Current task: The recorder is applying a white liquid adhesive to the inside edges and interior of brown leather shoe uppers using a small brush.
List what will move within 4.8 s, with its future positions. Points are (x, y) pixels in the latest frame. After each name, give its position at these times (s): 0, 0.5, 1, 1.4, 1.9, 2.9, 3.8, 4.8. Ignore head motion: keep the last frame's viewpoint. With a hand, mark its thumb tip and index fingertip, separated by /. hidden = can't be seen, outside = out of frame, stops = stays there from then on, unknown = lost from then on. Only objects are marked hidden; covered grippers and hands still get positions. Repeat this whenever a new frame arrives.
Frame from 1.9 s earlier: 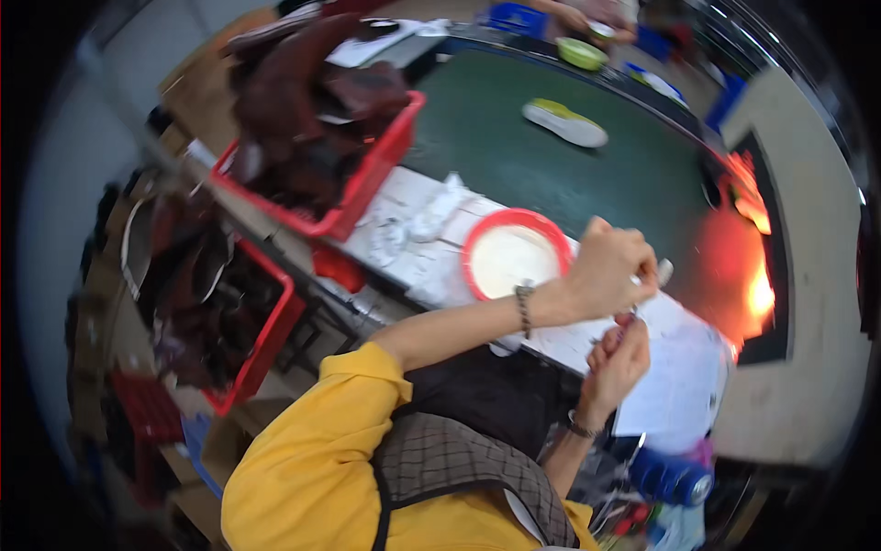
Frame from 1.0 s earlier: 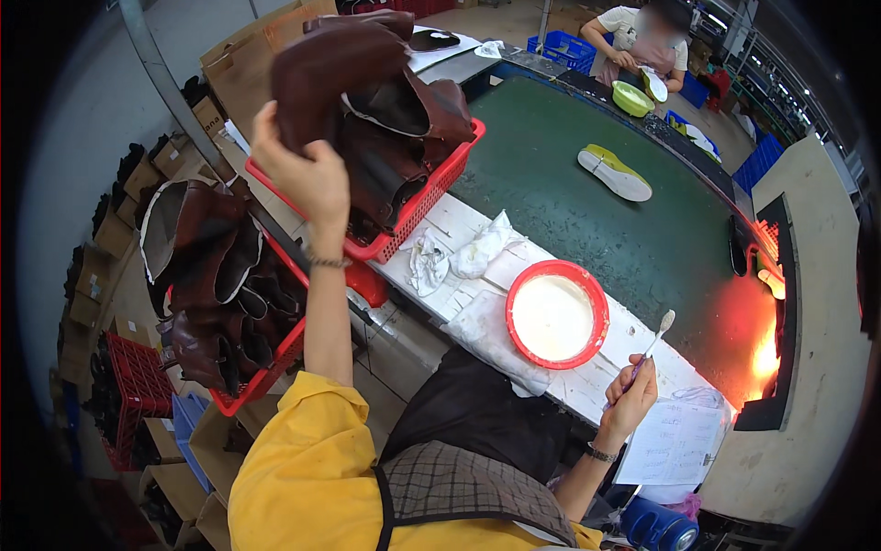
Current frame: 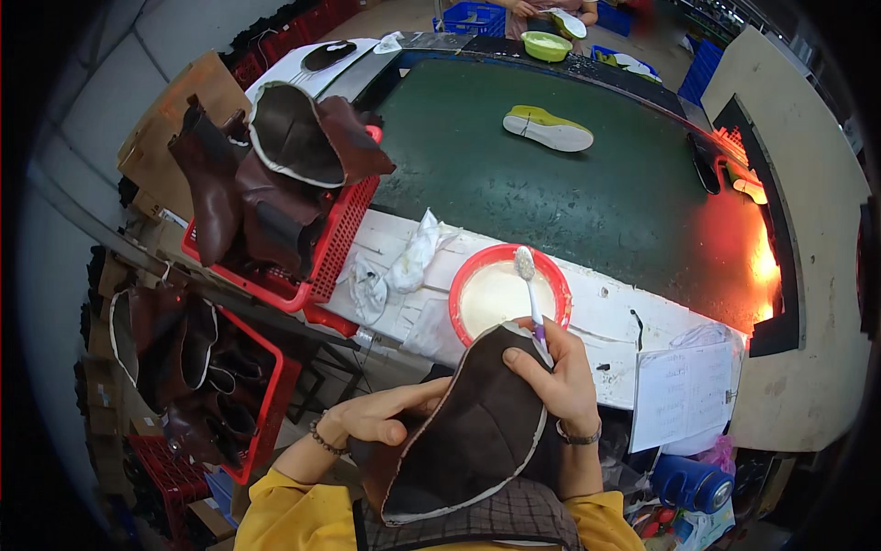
white and purple toothbrush: (534, 303) (552, 280) (558, 307) (555, 304) (541, 316) (576, 317) (551, 314) (562, 310)
brown leather boot upper: (461, 420) (482, 395) (434, 364) (445, 374) (438, 312) (407, 269) (447, 261) (430, 288)
left hand: (391, 435)/(472, 381) (466, 432)/(491, 343) (415, 351)/(421, 338) (438, 362)/(443, 354) (424, 308)/(427, 293) (395, 329)/(381, 255) (435, 363)/(388, 268) (370, 356)/(362, 243)
right hand: (508, 353)/(513, 329) (523, 327)/(523, 308) (567, 314)/(566, 305) (564, 310)/(568, 296) (549, 322)/(552, 309) (583, 323)/(587, 319) (555, 321)/(562, 309) (564, 304)/(568, 300)

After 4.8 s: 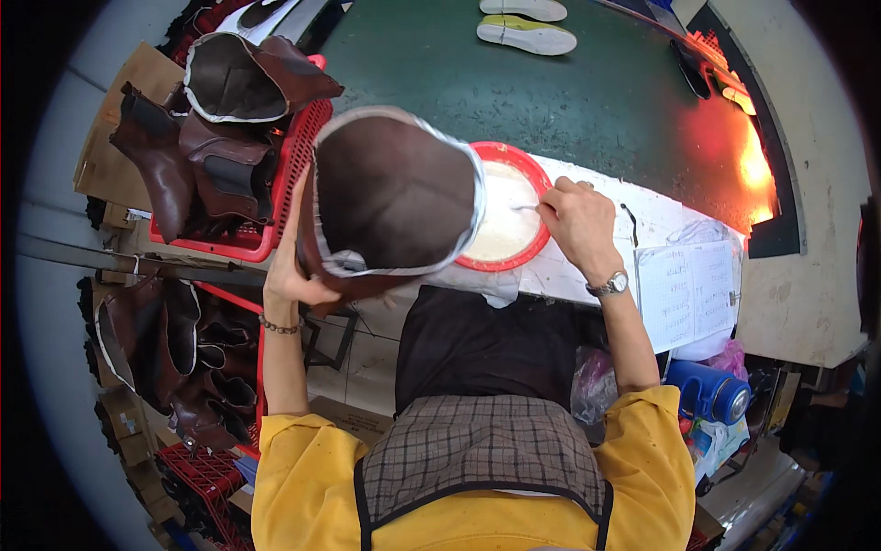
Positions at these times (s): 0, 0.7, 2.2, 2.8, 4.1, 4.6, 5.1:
white and purple toothbrush: (542, 207) (530, 189) (606, 181) (609, 178) (571, 85) (501, 164) (523, 199)
brown leather boot upper: (390, 200) (390, 245) (454, 50) (464, 28) stops
brown leather boot upper: (255, 79) (255, 79) (255, 79) (255, 79) (440, 223) (422, 299) (412, 289)
left hand: (341, 289)/(311, 172) (341, 242)/(389, 195) (455, 62)/(433, 32) (404, 91)/(421, 92) (328, 266)/(296, 251) (414, 302)/(413, 225) (413, 275)/(420, 242)
right hand: (544, 200)/(548, 196) (539, 196)/(539, 184) (602, 187)/(599, 184) (608, 176)/(604, 176) (502, 116)/(489, 98) (499, 183)/(500, 166) (532, 202)/(529, 190)

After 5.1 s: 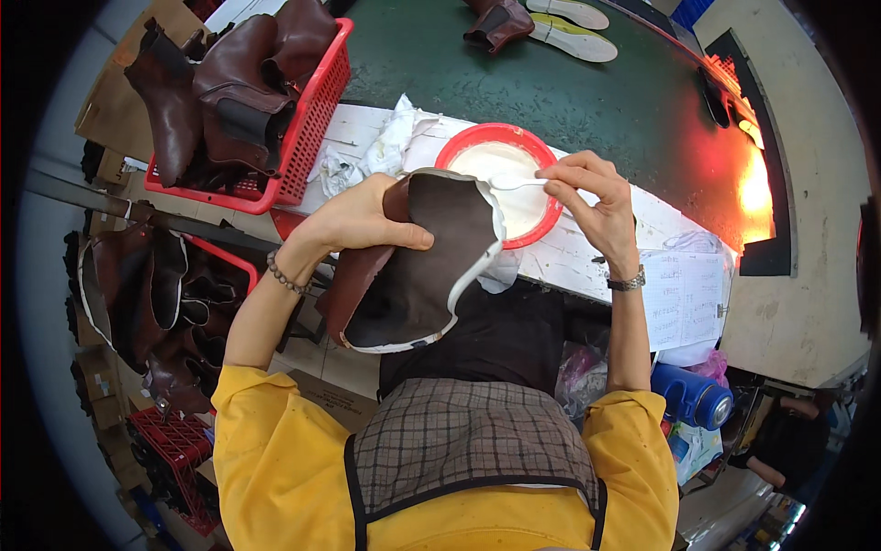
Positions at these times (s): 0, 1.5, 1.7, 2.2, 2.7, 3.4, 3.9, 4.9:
white and purple toothbrush: (541, 182) (561, 200) (565, 192) (567, 204) (558, 152) (538, 231) (550, 186) (491, 153)
brown leather boot upper: (413, 262) (407, 151) (402, 153) (382, 150) (450, 168) (451, 98) (383, 165) (477, 272)
left hand: (424, 241)/(433, 211) (408, 222)/(383, 129) (401, 225)/(377, 131) (377, 220)/(343, 129) (414, 286)/(372, 169) (435, 164)/(443, 141) (285, 236)/(327, 173) (380, 226)/(438, 187)
right hand: (549, 186)/(548, 175) (573, 207)/(576, 202) (578, 204)/(579, 200) (575, 211)/(579, 205) (565, 165)/(568, 149) (543, 241)/(548, 225) (562, 190)/(562, 188) (517, 157)/(511, 142)

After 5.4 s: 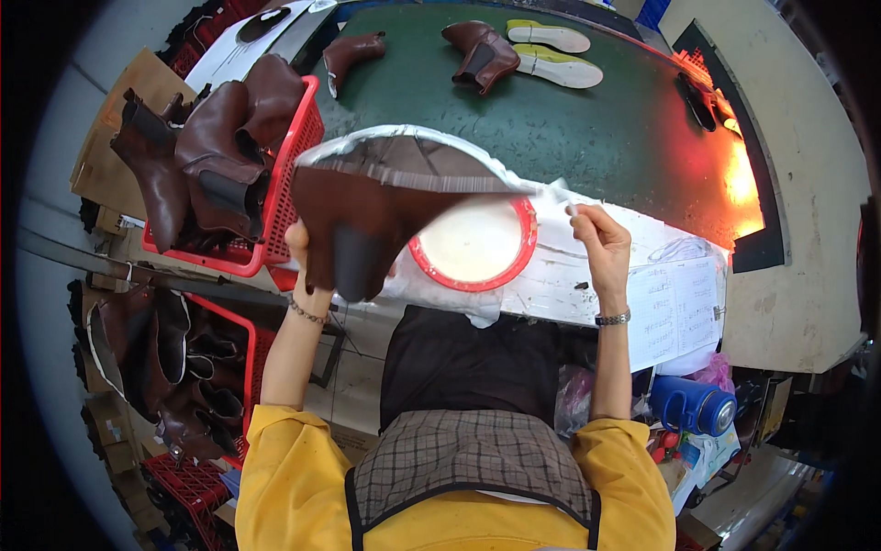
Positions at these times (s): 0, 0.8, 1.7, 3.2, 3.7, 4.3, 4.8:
white and purple toothbrush: (571, 208) (600, 221) (598, 231) (597, 224) (597, 216) (595, 211) (543, 217)
brown leather boot upper: (385, 207) (526, 123) stops
brown leather boot upper: (350, 58) (350, 58) (364, 46) (363, 87) (372, 93) stops
brown leather boot upper: (121, 337) (121, 337) (121, 337) (121, 337) (121, 337) (121, 337) (107, 327)
left hand: (301, 231)/(365, 205) (457, 126)/(451, 112) (346, 70)/(334, 68) (393, 122)/(397, 86) (382, 202)/(376, 191) (166, 309)/(177, 315) (101, 386)/(93, 398)
right hand: (575, 220)/(570, 213) (595, 227)/(594, 226) (592, 238)/(592, 235) (591, 234)/(590, 230) (592, 225)/(592, 223) (594, 217)/(594, 215) (542, 220)/(540, 212)

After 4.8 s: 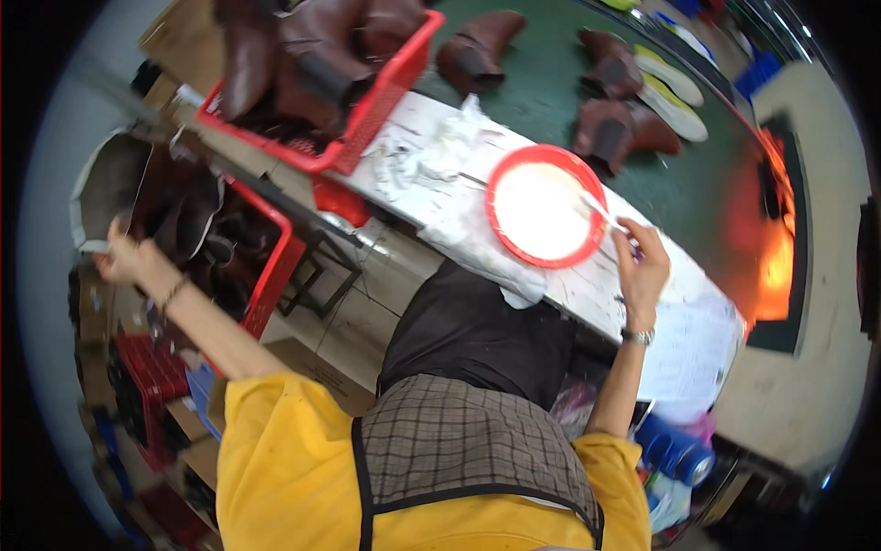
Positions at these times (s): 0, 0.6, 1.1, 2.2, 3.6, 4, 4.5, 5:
white and purple toothbrush: (611, 222) (598, 238) (599, 199) (595, 239) (583, 241) (574, 251) (607, 208) (598, 208)
brown leather boot upper: (121, 190) (435, 175) (418, 180) (458, 166) (473, 113) (536, 118) (457, 216) (475, 237)
left hand: (93, 253)/(80, 263) (409, 149)/(429, 117) (419, 124)/(436, 104) (439, 243)/(435, 137) (466, 195)/(473, 167) (490, 176)/(520, 144) (348, 236)/(378, 144) (375, 237)/(438, 158)
right hand: (609, 225)/(610, 217) (604, 239)/(610, 232) (605, 214)/(609, 200) (604, 244)/(608, 239) (587, 255)/(596, 238) (584, 263)/(591, 248) (612, 219)/(614, 212) (605, 222)/(606, 209)

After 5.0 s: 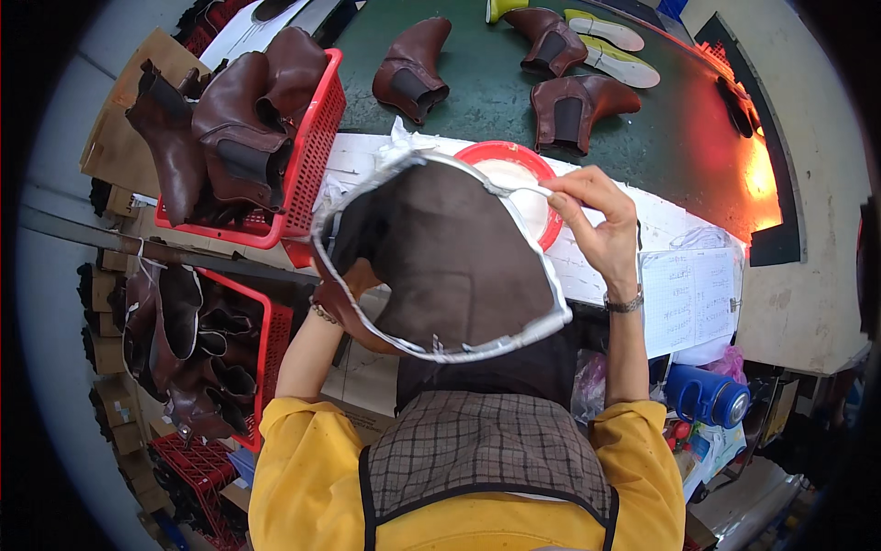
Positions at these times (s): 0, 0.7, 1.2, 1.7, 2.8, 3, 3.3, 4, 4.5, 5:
white and purple toothbrush: (540, 190) (560, 213) (526, 178) (618, 182) (617, 206) (622, 195) (624, 194) (550, 136) (391, 271) (550, 216)
brown leather boot upper: (434, 255) (403, 246) (471, 283) (435, 125) outside stops
brown leather boot upper: (168, 141) (168, 141) (168, 141) (168, 141) (168, 141) (168, 141) (168, 141) (353, 181) (390, 237) (417, 274)
left hand: (339, 286)/(379, 190) (291, 308)/(379, 236) (339, 296)/(452, 241) (343, 158)/(404, 126) outside outside (195, 88)/(159, 93) (294, 249)/(284, 232) (351, 261)/(335, 200) (411, 254)/(413, 237)
right hand: (552, 201)/(548, 188) (563, 225)/(564, 209) (546, 178)/(542, 165) (619, 173)/(609, 176) (613, 212)/(608, 211) (619, 203)/(613, 203) (618, 196)/(611, 195) (548, 136)/(512, 130) (396, 286)/(390, 269) (554, 216)/(561, 213)

